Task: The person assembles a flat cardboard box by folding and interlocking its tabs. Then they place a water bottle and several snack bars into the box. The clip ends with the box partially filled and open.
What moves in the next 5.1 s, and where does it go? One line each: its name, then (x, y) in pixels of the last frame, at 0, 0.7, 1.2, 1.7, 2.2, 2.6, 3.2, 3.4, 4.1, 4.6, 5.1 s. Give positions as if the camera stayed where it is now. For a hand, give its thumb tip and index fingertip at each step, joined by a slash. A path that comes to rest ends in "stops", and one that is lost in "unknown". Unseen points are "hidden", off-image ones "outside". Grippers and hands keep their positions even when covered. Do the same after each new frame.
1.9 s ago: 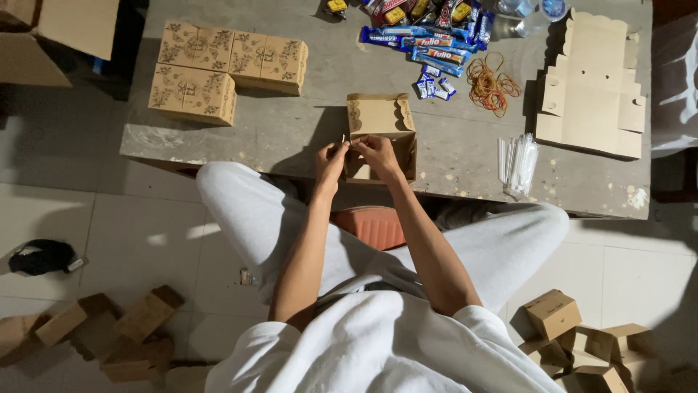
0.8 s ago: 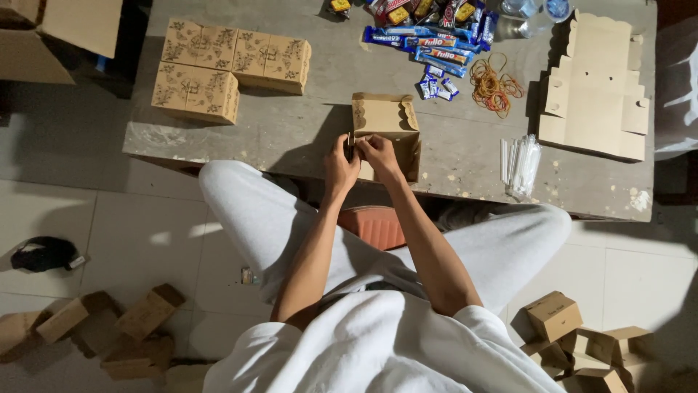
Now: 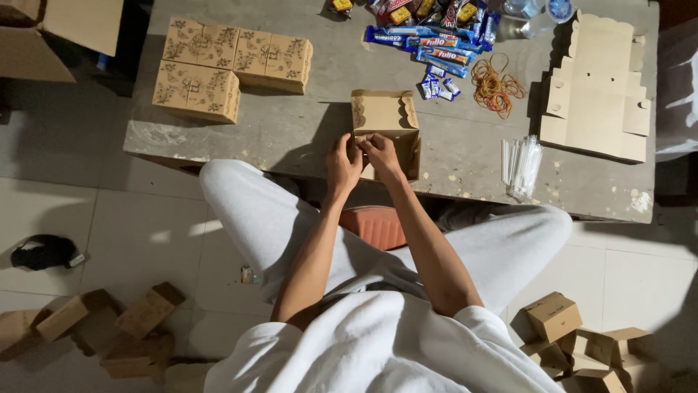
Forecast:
left hand: (356, 147)/(350, 133) (350, 143)/(347, 144) (352, 144)/(348, 144) (353, 144)/(349, 141) (418, 144)/(413, 139) (408, 152)/(412, 143) (415, 151)/(416, 148) (417, 148)/(411, 147) (411, 149)/(408, 149) (407, 149)/(404, 154) (406, 148)/(404, 146)
right hand: (358, 138)/(358, 142) (364, 149)/(362, 142) (420, 143)/(427, 140) (424, 148)/(416, 152) (423, 151)/(418, 158) (417, 144)/(417, 149) (420, 150)/(415, 154) (418, 149)/(414, 154) (426, 145)/(416, 150) (415, 147)/(417, 154) (414, 154)/(419, 152)

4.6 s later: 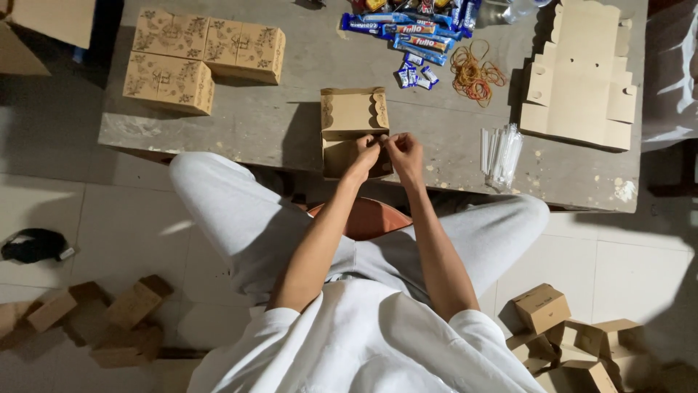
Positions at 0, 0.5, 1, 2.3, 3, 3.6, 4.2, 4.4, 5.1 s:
left hand: (384, 138)/(383, 144) (376, 136)/(375, 134) (334, 111)/(326, 101) (335, 104)/(320, 97) (328, 109)/(324, 99) (326, 109)/(324, 101) (333, 115)/(330, 105) (332, 118)/(329, 107) (332, 123)/(334, 110)
right hand: (387, 136)/(389, 143) (388, 143)/(393, 141) (378, 136)/(399, 134) (410, 132)/(413, 106) (395, 119)/(417, 100) (405, 116)/(409, 101) (334, 113)/(336, 111) stops

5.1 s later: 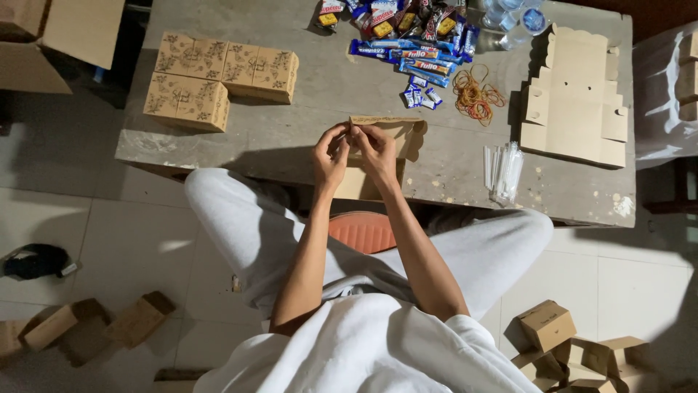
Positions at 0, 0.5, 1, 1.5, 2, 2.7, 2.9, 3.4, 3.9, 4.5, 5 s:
left hand: (346, 139)/(349, 126) (344, 135)/(346, 128) (346, 132)/(346, 129) (344, 134)/(347, 130) (346, 136)/(347, 130) (349, 138)/(351, 132) (350, 138)/(351, 134) (350, 137)/(347, 129) (353, 139)/(352, 129) (345, 130)/(342, 118) (340, 123)/(342, 110)
right hand: (351, 128)/(350, 127) (356, 127)/(353, 127) (358, 130)/(354, 133) (360, 130)/(353, 133) (353, 136)/(354, 132) (354, 139)/(355, 136) (356, 139)/(358, 135) (364, 133)/(361, 134) (361, 134)/(362, 136) (369, 148)/(356, 130) (414, 138)/(430, 120)

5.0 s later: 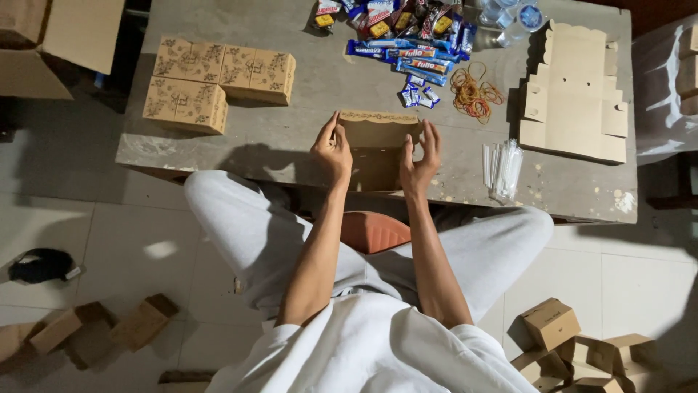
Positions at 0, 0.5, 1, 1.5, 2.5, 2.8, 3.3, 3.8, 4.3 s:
brown cardboard box with scalloped lid: (377, 151) (375, 152) (365, 153) (363, 154) stops
left hand: (336, 123)/(337, 110) (369, 140)/(349, 125) (407, 131)/(406, 125) (395, 137)/(399, 133) (397, 137)/(402, 135) (403, 138)/(404, 135) (397, 138)/(401, 135) (404, 139)/(401, 135) (396, 137)/(399, 136)
right hand: (410, 137)/(426, 118) (417, 141)/(419, 129) (410, 141)/(410, 131) (414, 140)/(407, 136) stops

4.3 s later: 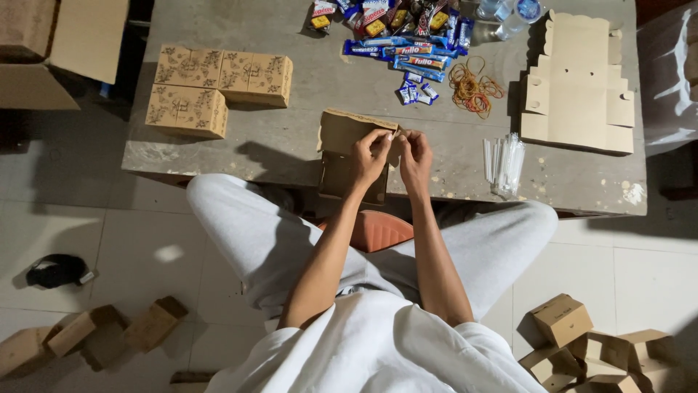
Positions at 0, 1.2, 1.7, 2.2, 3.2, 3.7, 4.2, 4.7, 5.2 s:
brown cardboard box with scalloped lid: (356, 154) (353, 155) (352, 155) (351, 155) (356, 162) (370, 144) (379, 140) stops
left hand: (392, 135)/(395, 134) (389, 136)/(388, 135) (386, 134)/(384, 130) (383, 139)/(388, 129) (355, 159)/(360, 157) (350, 132)/(348, 133) (355, 128)/(355, 127) (354, 126)/(353, 127) (346, 119)/(336, 109)
right hand: (404, 134)/(400, 136) (404, 134)/(396, 132) (390, 138)/(389, 131) (388, 138)/(391, 130) (374, 158)/(367, 156) (395, 134)/(390, 135) (401, 131)/(398, 128) (404, 128)/(399, 124) (415, 128)/(426, 124)

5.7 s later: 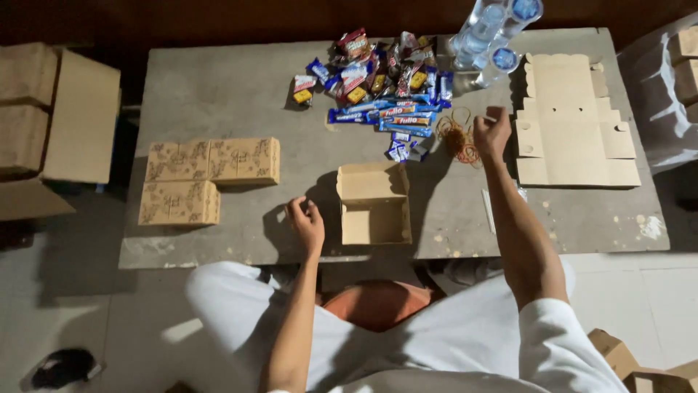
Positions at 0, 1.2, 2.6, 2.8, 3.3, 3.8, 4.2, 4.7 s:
clear plastic water cup with blue lid: (498, 64) (504, 172) (385, 220) stops
left hand: (309, 202)/(305, 199) (358, 216)/(360, 210) (371, 239)/(375, 222) (369, 241)/(373, 224) (371, 239)/(371, 214) (373, 232)/(377, 209) (372, 231)/(376, 212) (376, 227)/(374, 213)
right hand: (480, 117)/(490, 106) (530, 164)/(520, 161) (384, 240)/(398, 215) (380, 240)/(398, 214) (383, 234)/(391, 212) (385, 233)/(391, 209) (387, 231)/(393, 209) (387, 227)/(394, 211)

